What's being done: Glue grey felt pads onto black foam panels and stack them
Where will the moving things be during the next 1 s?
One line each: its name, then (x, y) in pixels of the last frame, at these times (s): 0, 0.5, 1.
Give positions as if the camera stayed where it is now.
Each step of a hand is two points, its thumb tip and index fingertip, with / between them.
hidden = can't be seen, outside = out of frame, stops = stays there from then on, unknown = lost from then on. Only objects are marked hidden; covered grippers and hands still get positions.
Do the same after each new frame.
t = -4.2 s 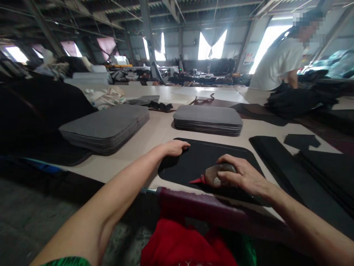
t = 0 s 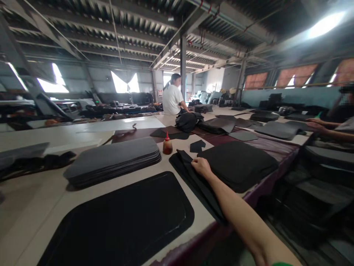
long black fabric strip: (198, 183) (195, 180) (182, 188)
right hand: (190, 162)/(192, 164) (194, 160)/(194, 162) (205, 200)/(201, 204)

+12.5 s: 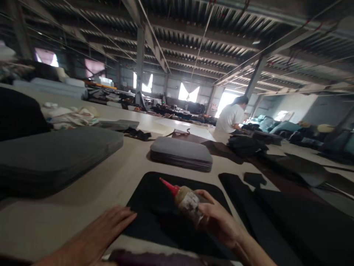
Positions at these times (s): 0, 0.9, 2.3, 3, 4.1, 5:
glue bottle with red nozzle: (188, 203) (162, 215) (148, 208) (151, 208) (219, 221) (291, 248)
left hand: outside/(135, 216) (123, 242)/(131, 215) (127, 231)/(132, 219) stops
right hand: (202, 205)/(196, 195) (162, 219)/(167, 203) (151, 210)/(152, 199) (154, 208)/(156, 198) (221, 222)/(219, 213) (293, 247)/(290, 237)

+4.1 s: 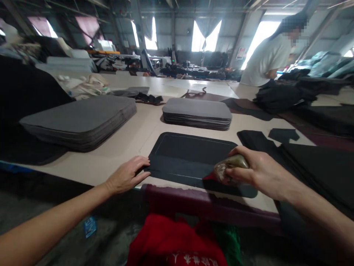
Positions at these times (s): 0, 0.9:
glue bottle with red nozzle: (229, 169) (309, 193)
right hand: (232, 169)/(230, 163) (313, 192)/(310, 185)

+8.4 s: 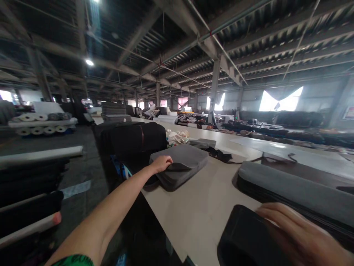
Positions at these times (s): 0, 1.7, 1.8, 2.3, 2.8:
grey felt pad: (181, 157) hidden (112, 109) (135, 134) (240, 196)
right hand: (265, 225)/(256, 215) (173, 183)/(175, 174) (173, 183)/(175, 175) (182, 182)/(177, 182) outside

